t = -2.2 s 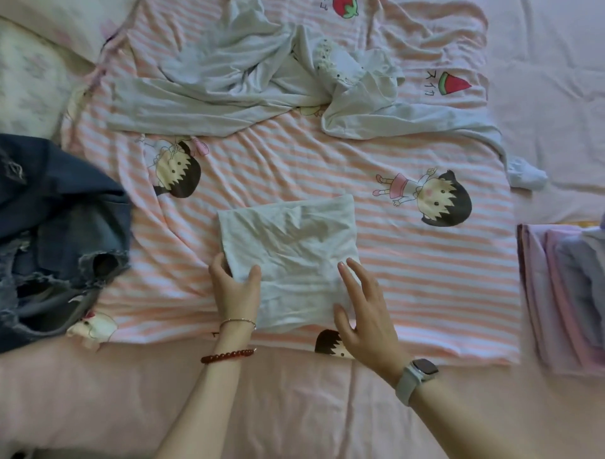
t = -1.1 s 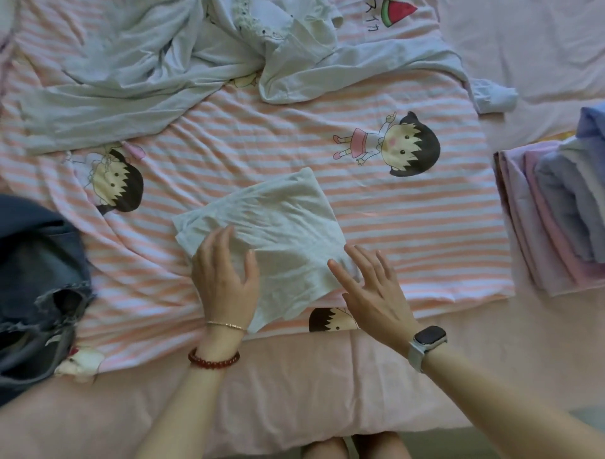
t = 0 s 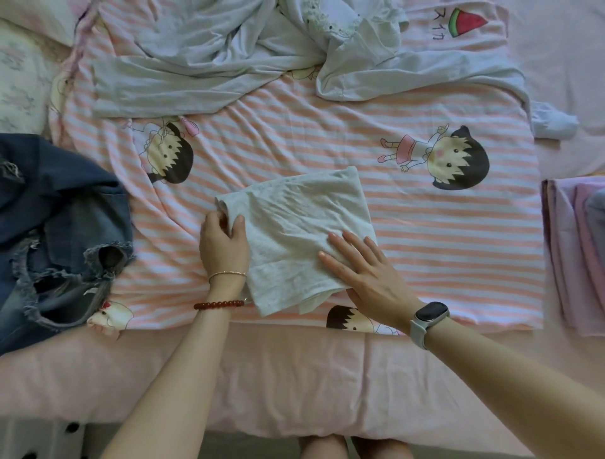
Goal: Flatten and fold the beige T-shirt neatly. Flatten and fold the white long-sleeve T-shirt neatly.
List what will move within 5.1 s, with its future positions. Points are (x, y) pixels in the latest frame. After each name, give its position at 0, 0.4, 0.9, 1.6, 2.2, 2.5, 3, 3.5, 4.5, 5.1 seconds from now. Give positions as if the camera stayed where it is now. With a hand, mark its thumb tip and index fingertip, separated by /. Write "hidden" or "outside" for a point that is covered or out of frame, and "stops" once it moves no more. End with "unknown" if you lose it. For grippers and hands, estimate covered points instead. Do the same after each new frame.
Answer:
beige T-shirt: (297, 237) (298, 238) (297, 238) (293, 238) (297, 237) (294, 242) (310, 251) outside outside outside
left hand: (237, 215)/(229, 220) (230, 209)/(220, 196) (261, 237)/(265, 240) (266, 278)/(239, 271) (293, 260)/(275, 216) (242, 247)/(231, 251) (263, 248)/(254, 245) outside outside outside
right hand: (353, 278)/(322, 246) (356, 281)/(322, 249) (348, 281)/(322, 248) (320, 273)/(310, 253) (318, 277)/(310, 248) (355, 234)/(358, 225) (374, 239)/(379, 218) outside outside outside

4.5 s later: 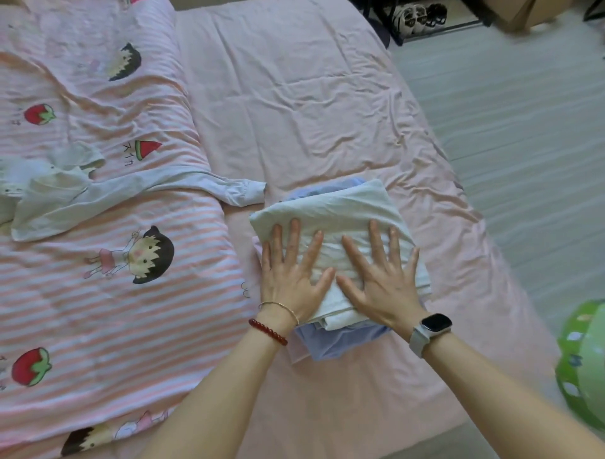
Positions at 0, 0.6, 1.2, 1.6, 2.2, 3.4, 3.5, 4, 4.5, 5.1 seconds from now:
white long-sleeve T-shirt: (43, 194) (43, 194) (43, 194) (20, 198) (22, 267) (33, 392) (35, 414) outside outside outside
left hand: (331, 271)/(317, 231) (250, 276)/(249, 255) (0, 328)/outside (13, 310)/outside outside outside outside outside outside unknown
right hand: (340, 276)/(346, 232) (298, 275)/(295, 255) (56, 308)/(61, 284) (32, 204)/(46, 172) (17, 397)/(10, 387) outside/(100, 433) outside outside outside unknown

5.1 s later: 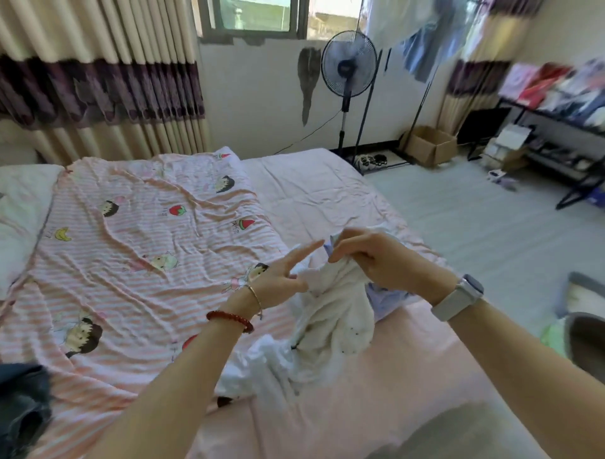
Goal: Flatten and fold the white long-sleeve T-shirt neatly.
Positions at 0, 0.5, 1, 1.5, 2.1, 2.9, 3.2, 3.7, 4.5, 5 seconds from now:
white long-sleeve T-shirt: (321, 322) (402, 308) (325, 316) (179, 335) (80, 457) (136, 316) (158, 277) (174, 319) (167, 333) (163, 338)
left hand: (309, 287)/(324, 239) (396, 279)/(387, 221) (297, 216)/(296, 219) (58, 167)/(32, 161) outside (20, 241)/(8, 257) (72, 223)/(61, 222) (150, 369)/(140, 385) (145, 429)/(141, 445) (129, 458)/outside
right hand: (348, 245)/(327, 260) (444, 202)/(418, 217) (392, 240)/(379, 225) (292, 176)/(288, 163) (202, 225)/(201, 209) (213, 190)/(220, 194) (188, 188)/(192, 189) (233, 331)/(230, 323) (250, 363)/(249, 362) (241, 380)/(239, 374)

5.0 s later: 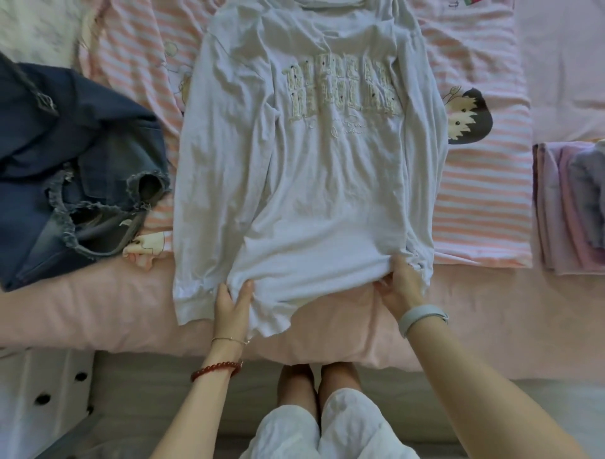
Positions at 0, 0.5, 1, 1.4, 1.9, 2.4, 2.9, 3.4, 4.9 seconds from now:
white long-sleeve T-shirt: (321, 161) (323, 170) (320, 166) (325, 161) (358, 157) (336, 162) (347, 174) (362, 173) (375, 105)
left hand: (252, 278)/(248, 278) (219, 295)/(220, 312) (208, 302)/(197, 299) (322, 274)/(315, 256) (431, 221)/(423, 199) (382, 259)/(376, 231) (423, 310)/(413, 284) (425, 238)/(419, 229) (470, 86)/(475, 56)
right hand: (387, 257)/(386, 249) (440, 273)/(444, 284) (395, 286)/(394, 292) (426, 255)/(428, 261) outside (425, 263)/(428, 272) (516, 289)/(510, 296) (498, 257)/(494, 261) (572, 40)/(571, 46)

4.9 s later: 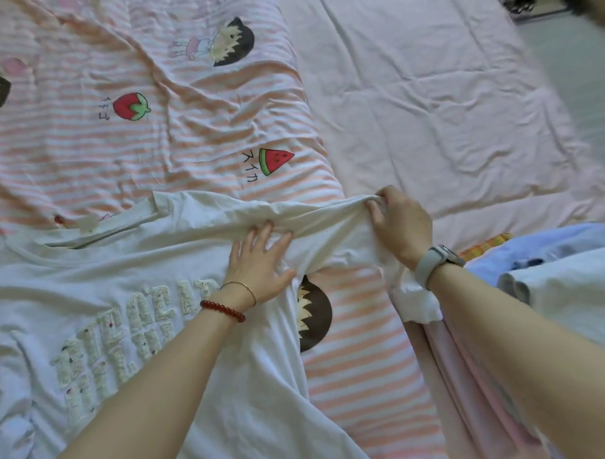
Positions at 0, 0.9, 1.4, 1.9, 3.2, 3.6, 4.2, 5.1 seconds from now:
white long-sleeve T-shirt: (161, 364) (163, 388) (146, 429) (144, 434) outside (138, 443) (153, 395) (132, 411)
left hand: (293, 264)/(290, 226) (282, 249)/(293, 255) (258, 356)/(258, 366) (208, 371)/(221, 382) outside outside (204, 247)/(193, 242) (291, 319)/(299, 293)
right hand: (372, 197)/(377, 197) (376, 251)/(380, 251) (304, 453)/(295, 455) (294, 392)/(293, 407) outside outside (277, 285)/(283, 286) (317, 429)/(321, 415)

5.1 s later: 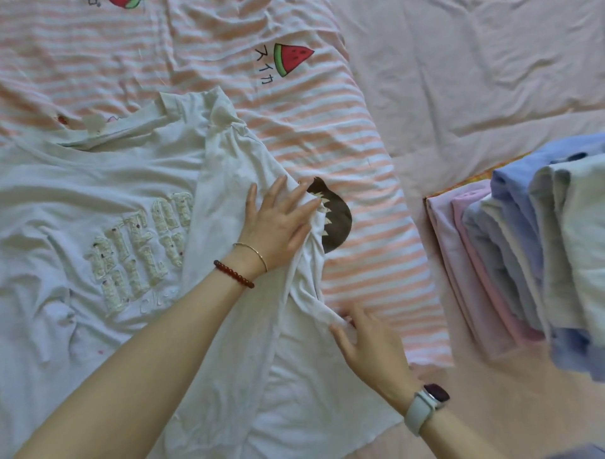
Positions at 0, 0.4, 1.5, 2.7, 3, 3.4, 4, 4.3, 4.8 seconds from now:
white long-sleeve T-shirt: (161, 303) (171, 299) (187, 328) (170, 337) (168, 339) (149, 347) (83, 410) (154, 360) (191, 334)
left hand: (310, 225)/(317, 202) (308, 187)/(305, 182) outside/(321, 434) outside outside outside outside outside (74, 310)/(79, 315)
right hand: (334, 320)/(337, 311) (381, 405)/(383, 397) (402, 428)/(376, 413) outside outside outside outside outside (175, 411)/(175, 414)

